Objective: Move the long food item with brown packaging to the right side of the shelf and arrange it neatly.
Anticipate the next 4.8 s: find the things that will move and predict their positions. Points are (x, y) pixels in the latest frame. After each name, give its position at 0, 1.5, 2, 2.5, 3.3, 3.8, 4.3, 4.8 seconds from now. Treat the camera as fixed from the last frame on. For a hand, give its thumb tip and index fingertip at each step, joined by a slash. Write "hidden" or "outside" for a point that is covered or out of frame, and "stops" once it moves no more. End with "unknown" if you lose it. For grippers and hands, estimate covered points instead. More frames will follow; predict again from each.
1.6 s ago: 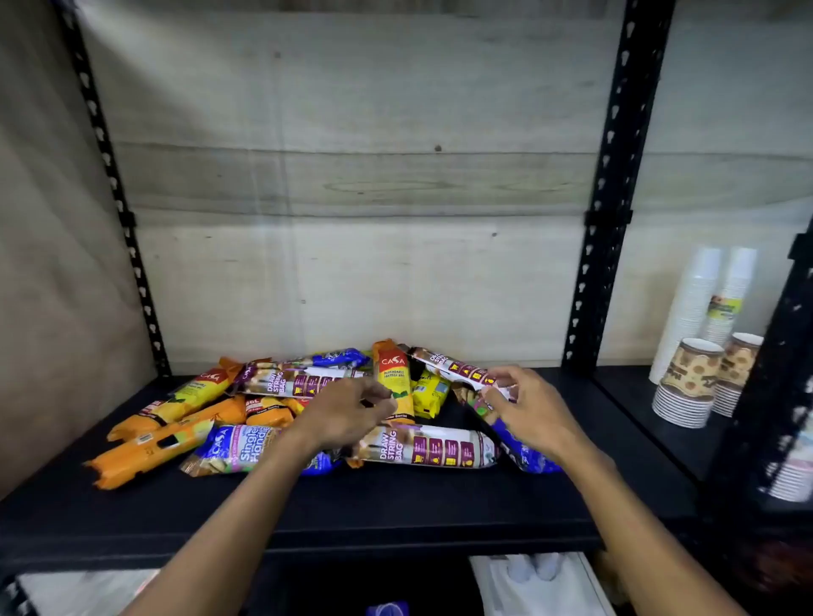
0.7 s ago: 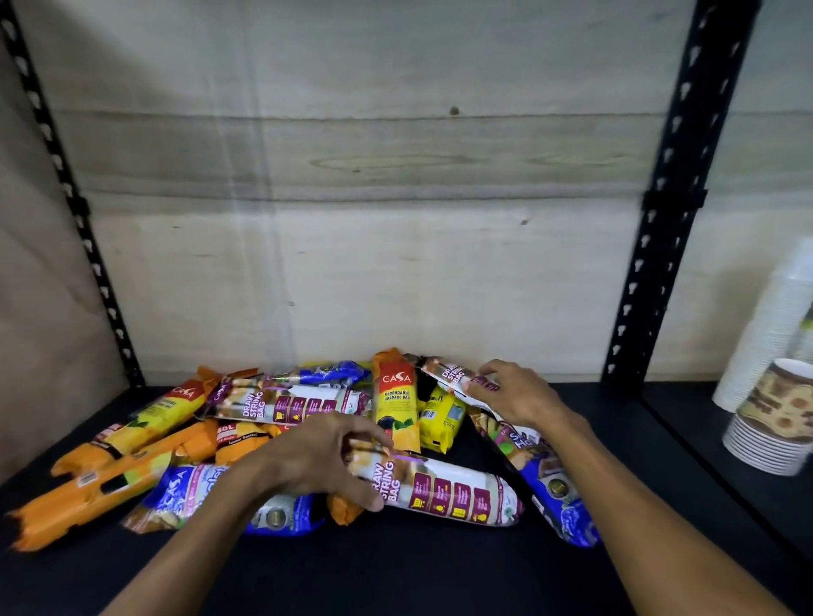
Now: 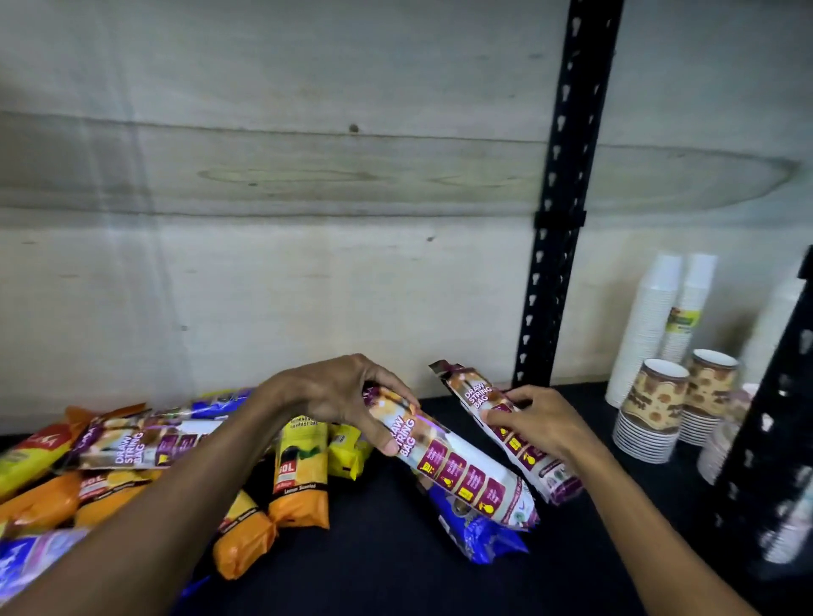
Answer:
brown and white drawstring bag pack: (451, 464) (501, 474) (519, 477) (508, 471) (492, 460) stops
brown and white drawstring bag pack: (508, 432) (539, 462) (550, 464) (514, 451) stops
brown and white drawstring bag pack: (146, 445) (146, 445) (146, 445) (146, 445) (157, 442) (244, 400) (468, 416) (534, 450)
left hand: (393, 448)/(413, 412) (511, 447)/(479, 419) (524, 450)/(489, 433) (354, 400)/(335, 399) (116, 424)/(93, 452) (202, 366)/(184, 362) (429, 369)/(409, 351) (506, 413)/(489, 394)
right hand: (481, 416)/(496, 402) (516, 437)/(528, 425) (528, 438)/(534, 428) (416, 405)/(432, 396) (197, 454)/(223, 411) (264, 429)/(294, 388) (461, 432)/(487, 415) (524, 451)/(554, 459)

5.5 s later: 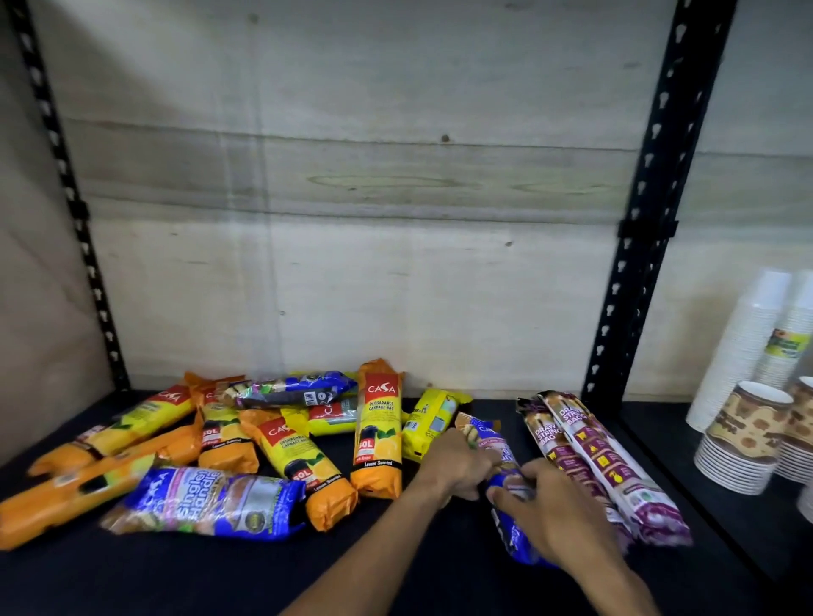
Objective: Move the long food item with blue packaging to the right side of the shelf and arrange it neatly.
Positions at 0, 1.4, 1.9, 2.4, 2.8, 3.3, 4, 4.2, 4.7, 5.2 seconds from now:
blue singlet bag pack: (504, 483) (528, 493) stops
blue singlet bag pack: (210, 503) (210, 503) (221, 504) (230, 504) (222, 504) (243, 503) (460, 463) (473, 460) (466, 475) (472, 475)
blue singlet bag pack: (287, 390) (282, 389) (283, 392) (276, 389) (283, 392) (350, 396) (516, 426) (518, 433) (498, 442) (503, 442)
left hand: (501, 452)/(489, 462) (249, 453)/(251, 443) (213, 526)/(235, 466) (229, 468)/(161, 450) (233, 465)/(119, 460) (248, 471)/(177, 429) (472, 436)/(451, 410) (483, 430)/(462, 408) (464, 442)/(461, 419) (475, 455)/(457, 428)
right hand: (485, 481)/(512, 484) (300, 372)/(328, 358) (279, 394)/(298, 371) (266, 410)/(292, 372) (258, 410)/(304, 376) (324, 396)/(368, 381) (494, 404)/(529, 410) (494, 418)/(530, 423) (490, 416)/(518, 420) (490, 421)/(517, 419)

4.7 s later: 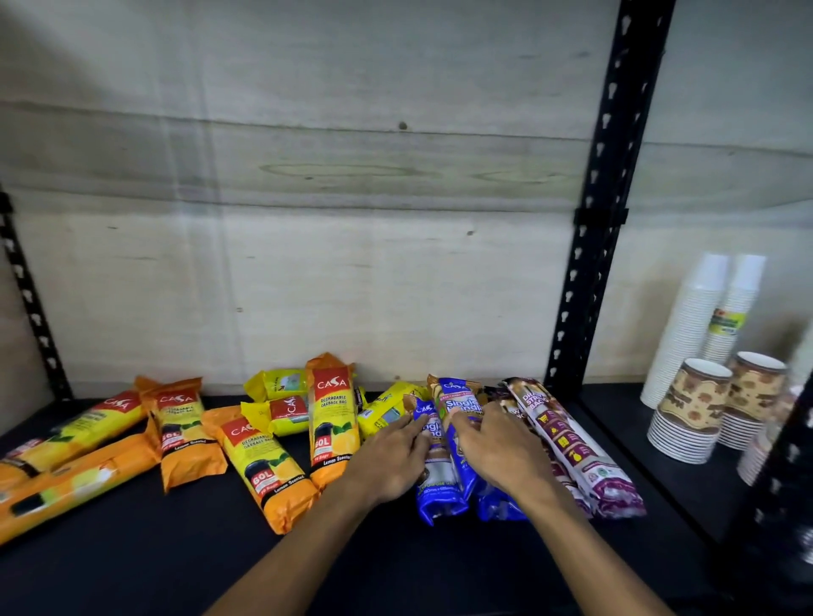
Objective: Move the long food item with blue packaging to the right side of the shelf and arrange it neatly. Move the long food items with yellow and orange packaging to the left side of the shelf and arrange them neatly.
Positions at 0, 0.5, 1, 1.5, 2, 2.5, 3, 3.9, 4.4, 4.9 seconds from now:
blue singlet bag pack: (434, 464) (441, 463) (442, 446) stops
yellow 25L garbage bag pack: (387, 409) (387, 409) (387, 409) (389, 413) (380, 423) (372, 386) (311, 397) (52, 536) (42, 549) (42, 549)
orange and yellow garbage bag pack: (332, 422) (332, 422) (332, 422) (332, 422) (332, 422) (332, 422) (332, 422) (332, 422) (283, 433) (299, 432)
orange and yellow garbage bag pack: (263, 466) (263, 466) (263, 466) (263, 466) (252, 468) (234, 474) (227, 477) (227, 477) (227, 477) (235, 473)
left hand: (430, 431)/(428, 408) (441, 443)/(424, 418) (389, 407)/(379, 411) (348, 411)/(326, 415) (323, 420)/(307, 414) (305, 404)/(281, 392) (252, 383)/(256, 384) outside (180, 454)/(159, 448) (274, 455)/(220, 431)
right hand: (454, 403)/(483, 406) (455, 409)/(483, 405) (451, 380)/(478, 375) (360, 388)/(388, 394) (362, 406)/(398, 385) (383, 377)/(368, 383) (348, 358)/(315, 403) (100, 503)/(141, 511) (260, 416)/(309, 391) (275, 415)/(337, 387)

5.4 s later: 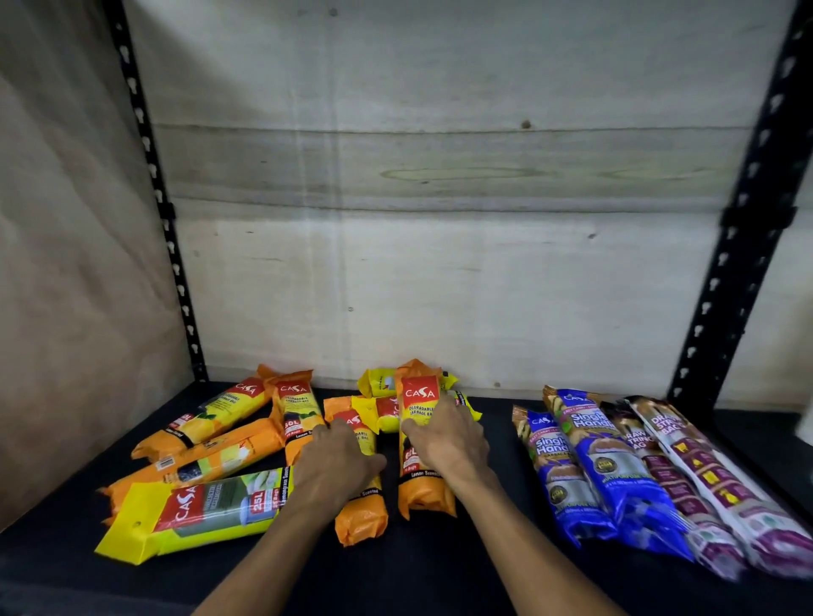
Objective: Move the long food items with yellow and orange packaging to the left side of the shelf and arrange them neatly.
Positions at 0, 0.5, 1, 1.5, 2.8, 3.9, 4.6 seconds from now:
yellow 25L garbage bag pack: (391, 410) (391, 410) (391, 410) (391, 410) (417, 412) (314, 415) (149, 450)
orange and yellow garbage bag pack: (423, 438) (477, 457) (494, 469) (507, 481) (496, 490) stops
orange and yellow garbage bag pack: (354, 467) (354, 499) (422, 482) (452, 483) (437, 485) stops
left hand: (384, 455)/(341, 428) (387, 477)/(340, 444) (450, 473)/(409, 434) (483, 475)/(443, 437) (398, 407)/(366, 404) (292, 399)/(279, 427) (111, 447)/(98, 468)
right hand: (402, 416)/(440, 400) (459, 430)/(490, 421) (473, 445)/(497, 434) (489, 461)/(507, 453) (449, 397)/(476, 398) (351, 388)/(375, 409) (192, 431)/(214, 411)

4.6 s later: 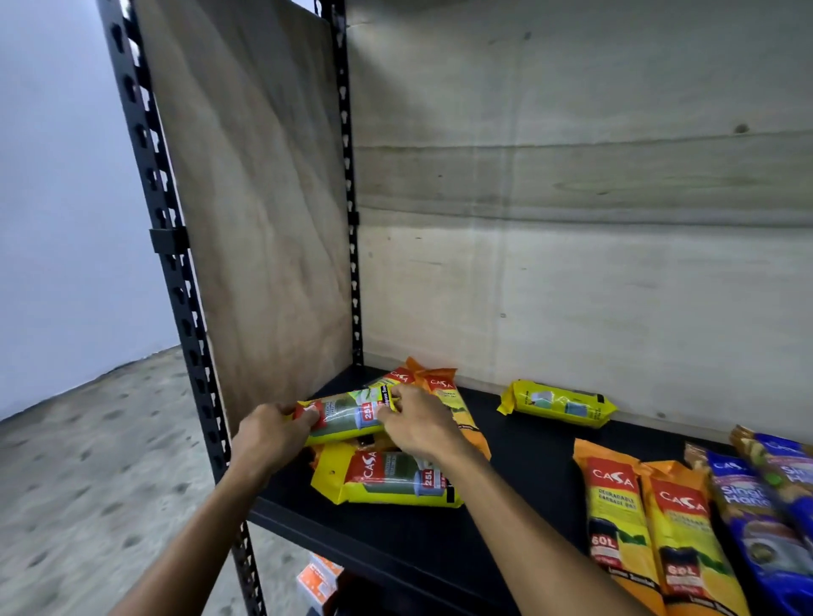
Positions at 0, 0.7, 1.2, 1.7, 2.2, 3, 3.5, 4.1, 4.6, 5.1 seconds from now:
yellow 25L garbage bag pack: (346, 413) (286, 427) (285, 424) (294, 430) stops
orange and yellow garbage bag pack: (451, 409) (451, 409) (451, 409) (451, 413) (450, 412) (473, 391) (546, 395) (634, 487) (644, 534) (641, 532)
orange and yellow garbage bag pack: (369, 433) (369, 433) (369, 433) (373, 429) (374, 429) (398, 367) (470, 382) (536, 496) (537, 513) (549, 516)
left hand: (320, 405)/(308, 420) (276, 464)/(253, 466) (340, 425)/(305, 421) (421, 411)/(402, 396) (416, 440)/(410, 398) (416, 360)/(415, 343) (485, 329)/(465, 316) (538, 439)/(534, 434) (537, 455)/(532, 454) (598, 499)/(596, 469)
right hand: (377, 404)/(388, 391) (317, 395)/(309, 383) (366, 385)/(368, 371) (436, 404)/(459, 380) (433, 410)/(456, 399) (455, 387)/(478, 368) (525, 385)/(554, 370) (607, 465)/(637, 439) (609, 502)/(646, 464) (634, 504)/(655, 475)

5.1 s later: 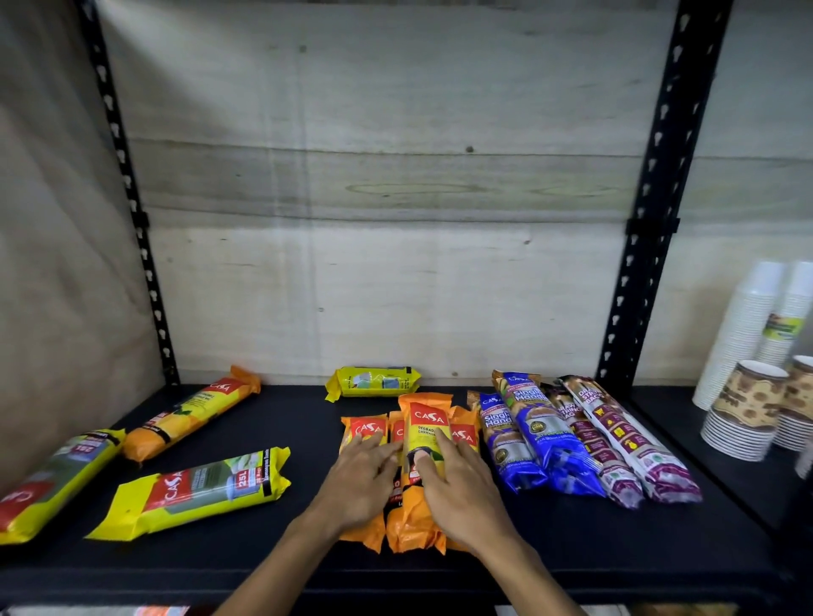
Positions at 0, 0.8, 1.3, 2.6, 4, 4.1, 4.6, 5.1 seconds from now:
orange and yellow garbage bag pack: (426, 467) (426, 443) stops
orange and yellow garbage bag pack: (365, 480) (370, 452) (372, 441) (352, 451) stops
orange and yellow garbage bag pack: (191, 413) (191, 413) (191, 413) (200, 407) (357, 396) (371, 400) (382, 428) (382, 434)
left hand: (398, 452)/(400, 429) (402, 435)/(404, 413) (403, 426)/(404, 405) (213, 417)/(203, 386) (374, 382)/(360, 370) (372, 379)/(369, 373) (380, 412)/(371, 395) (377, 411)/(367, 399)
right hand: (417, 446)/(437, 421) (417, 427)/(436, 403) (418, 420)/(437, 396) (341, 435)/(355, 403) (389, 364)/(367, 378) (384, 366)/(370, 384) (385, 400)/(404, 407) (391, 406)/(409, 387)

